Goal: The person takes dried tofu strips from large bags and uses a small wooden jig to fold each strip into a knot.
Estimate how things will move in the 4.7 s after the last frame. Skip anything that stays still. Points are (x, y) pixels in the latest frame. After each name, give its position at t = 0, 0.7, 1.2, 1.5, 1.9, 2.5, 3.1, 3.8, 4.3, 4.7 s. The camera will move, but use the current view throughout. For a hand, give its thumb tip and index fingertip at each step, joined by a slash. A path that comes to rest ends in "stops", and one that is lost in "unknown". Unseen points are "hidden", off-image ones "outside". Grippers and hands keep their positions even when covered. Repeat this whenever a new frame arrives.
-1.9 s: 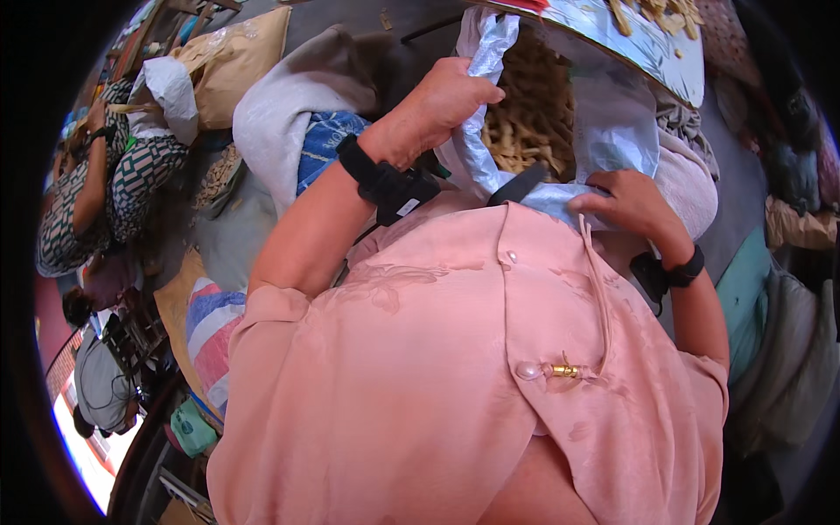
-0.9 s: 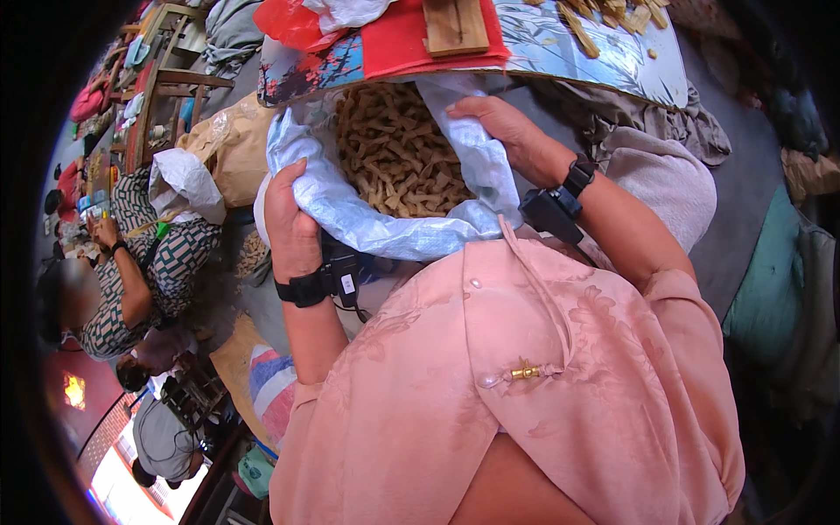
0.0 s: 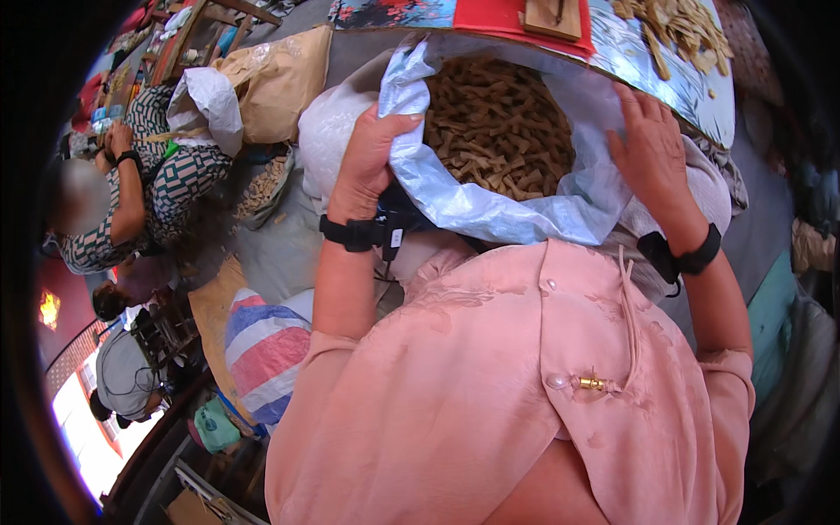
white woven sack of tofu knots: (501, 138) (462, 119) (461, 119) (473, 122) (468, 110) (457, 109) (453, 104) (471, 119) stops
left hand: (417, 117)/(420, 97) (423, 133)/(425, 118) (412, 136)/(414, 117) (416, 139)/(418, 118) (427, 137)/(430, 118) (433, 130)/(434, 117) (437, 132)/(439, 116) (403, 133)/(403, 115) (409, 130)/(409, 112) (428, 132)/(424, 112)
right hand: (623, 124)/(630, 96) (476, 93)/(474, 88) (478, 151)/(481, 143) (533, 190)/(541, 186) (515, 114)/(522, 112) (494, 115)/(498, 109) (491, 112)/(492, 104) (428, 154)/(433, 154) (497, 144)/(472, 126) (469, 152)/(458, 140)

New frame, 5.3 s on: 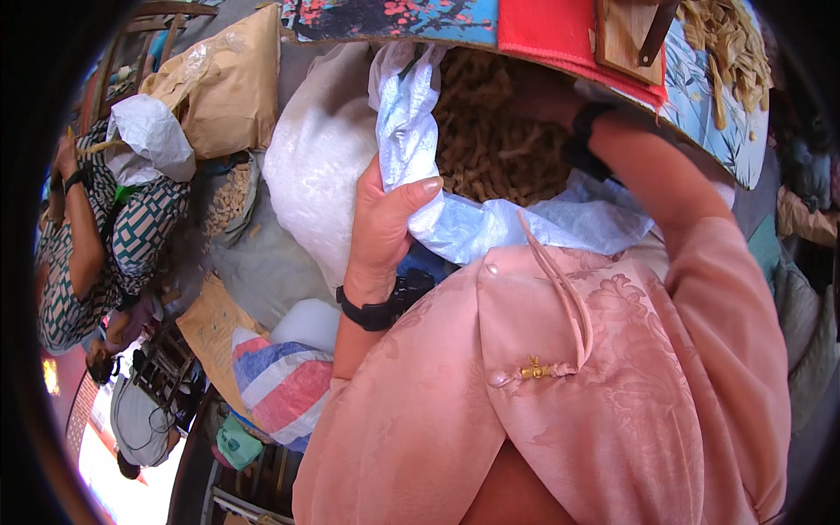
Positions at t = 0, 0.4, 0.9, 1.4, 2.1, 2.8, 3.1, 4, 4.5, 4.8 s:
white woven sack of tofu knots: (501, 155) (490, 147) (490, 143) (503, 158) (498, 152) (484, 151) (504, 150) (499, 159) (562, 197) (522, 162)
left hand: (436, 180)/(425, 142) (441, 177)/(431, 141) (394, 146)/(397, 118) (374, 139)/(376, 114) (510, 114)/(514, 99) (538, 141)/(544, 122) (552, 132)/(558, 115) (566, 138)/(572, 119) (429, 144)/(450, 86) (392, 93)/(380, 81)
right hand: (499, 96)/(499, 63) (439, 168)/(430, 127) (587, 160)/(596, 124) (615, 232)/(607, 210) (621, 249)/(608, 197) (566, 288)/(556, 264) (590, 284)/(589, 254) (596, 273)/(594, 248) (631, 228)/(622, 204) (631, 222)/(623, 200)

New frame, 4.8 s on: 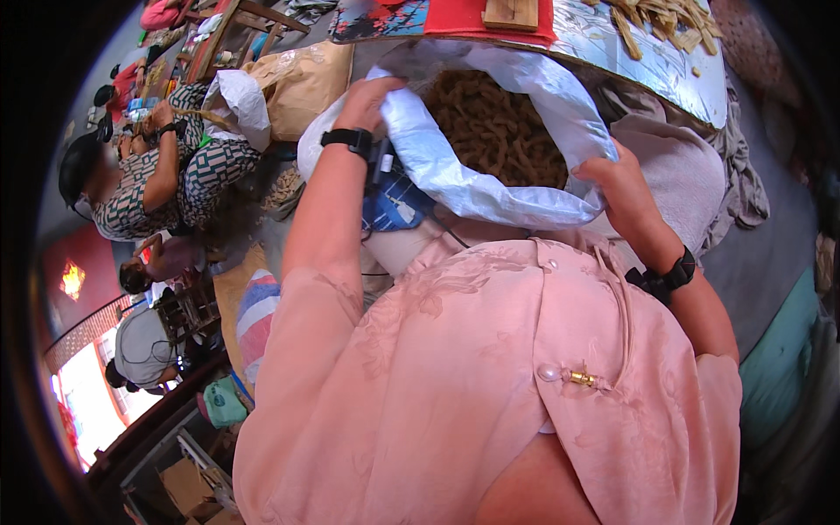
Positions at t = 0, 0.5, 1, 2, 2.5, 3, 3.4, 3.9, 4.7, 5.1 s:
white woven sack of tofu knots: (492, 134) (578, 161) (514, 138) (506, 128) (532, 108) stops
grey floral cloth: (742, 177) (742, 177) (742, 177) (742, 177) (742, 177) (742, 177) (742, 177) (722, 102) (737, 162) (737, 162)
left hand: (403, 85)/(400, 80) (614, 121)/(642, 99) (460, 76)/(482, 48) (563, 105)/(553, 89) (586, 105)/(585, 105) (686, 226)/(689, 223) (688, 214)/(702, 211) (684, 216)/(699, 216) (678, 218)/(692, 218) (661, 222)/(673, 220)
right hand: (582, 167)/(576, 153) (648, 237)/(644, 237) (587, 191)/(582, 190) (582, 158)/(579, 158) (702, 177)/(691, 177) (692, 119)/(691, 123) (667, 70)/(668, 45) (682, 114)/(678, 108) (690, 96)/(692, 85) (662, 71)/(665, 75)

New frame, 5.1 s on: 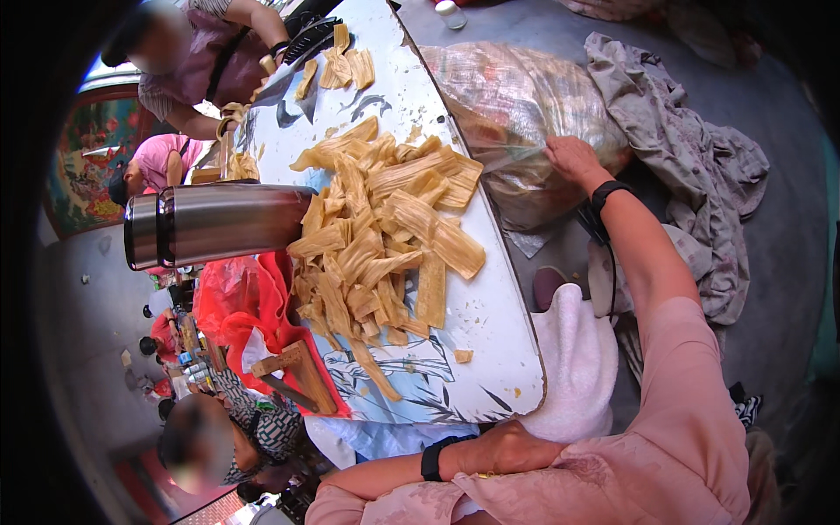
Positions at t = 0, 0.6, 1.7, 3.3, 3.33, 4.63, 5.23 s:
large clear plastic bag of tofu strips: (525, 131) (545, 141) (627, 221) (619, 215) (618, 212) stops
left hand: (540, 466)/(562, 449) (568, 463)/(581, 454) (570, 466)/(582, 460) (544, 415)/(529, 441) (545, 415)/(525, 442) (553, 412)/(556, 427) (556, 427)/(542, 434)
right hand: (543, 150)/(552, 146) (601, 197)/(603, 192) (652, 256)/(642, 241) (522, 240)/(512, 236) (512, 242)/(505, 243) (486, 219)/(483, 230) (514, 215)/(516, 203)

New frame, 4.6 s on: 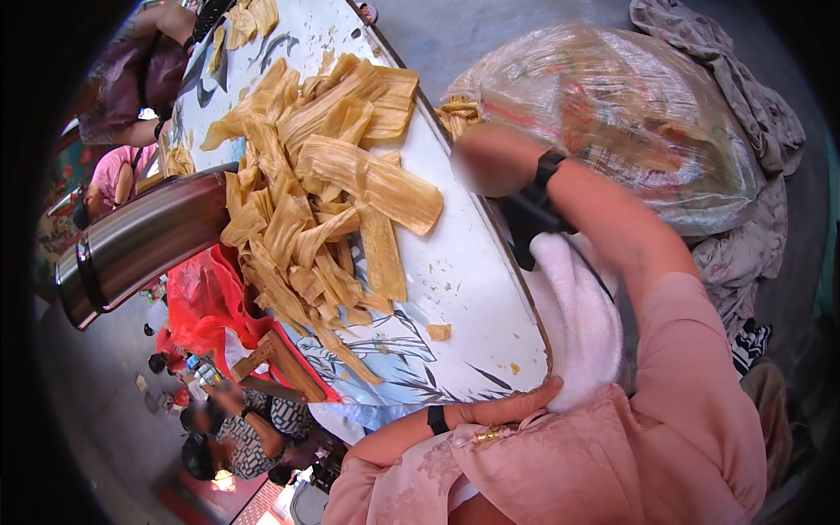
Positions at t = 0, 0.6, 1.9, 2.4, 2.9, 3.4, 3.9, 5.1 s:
large clear plastic bag of tofu strips: (606, 129) (605, 125) (693, 227) stops
bundle of long dried tofu strips: (459, 115) (474, 127) (723, 224) hidden hidden outside outside outside
left hand: (562, 370)/(567, 385) (568, 386)/(552, 390) (582, 413)/(587, 407) unknown
right hand: (457, 147)/(456, 160) (490, 139)/(490, 126) (811, 240)/(802, 159) unknown

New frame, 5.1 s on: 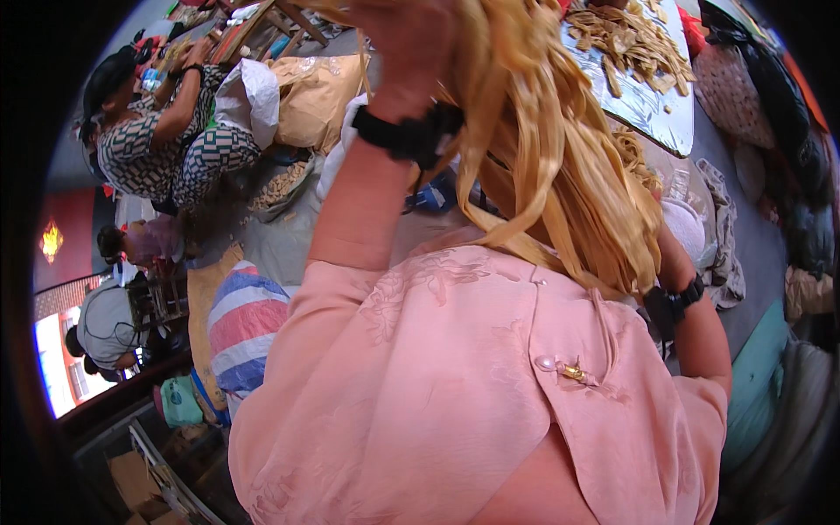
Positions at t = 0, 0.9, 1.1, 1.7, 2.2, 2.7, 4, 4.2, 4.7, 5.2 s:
white woven sack of tofu knots: (524, 178) (524, 178) (450, 99) (448, 156) (456, 137) (456, 137) (456, 137) (456, 137) (463, 148) (469, 140)
bundle of long dried tofu strips: (558, 144) (509, 163) (488, 148) (484, 178) (512, 165) (502, 147) (488, 133) (482, 138) (489, 151) (496, 137)
left hand: (497, 15)/outside (437, 108)/(421, 90) (437, 107)/(442, 106) (438, 111)/(433, 109) (463, 155)/(467, 106) (548, 194)/(586, 188) (503, 175)/(511, 158) (459, 143)/(463, 120) (457, 169)/(454, 164) (475, 163)/(484, 178)
right hand: (628, 206)/(596, 197) (555, 137)/(543, 145) (514, 107)/(504, 120) (445, 105)/(447, 102) (618, 181)/(611, 153) (560, 231)/(556, 228) (491, 158)/(506, 143) (478, 122)/(489, 114) (460, 101)/(458, 93) (546, 199)/(570, 162)

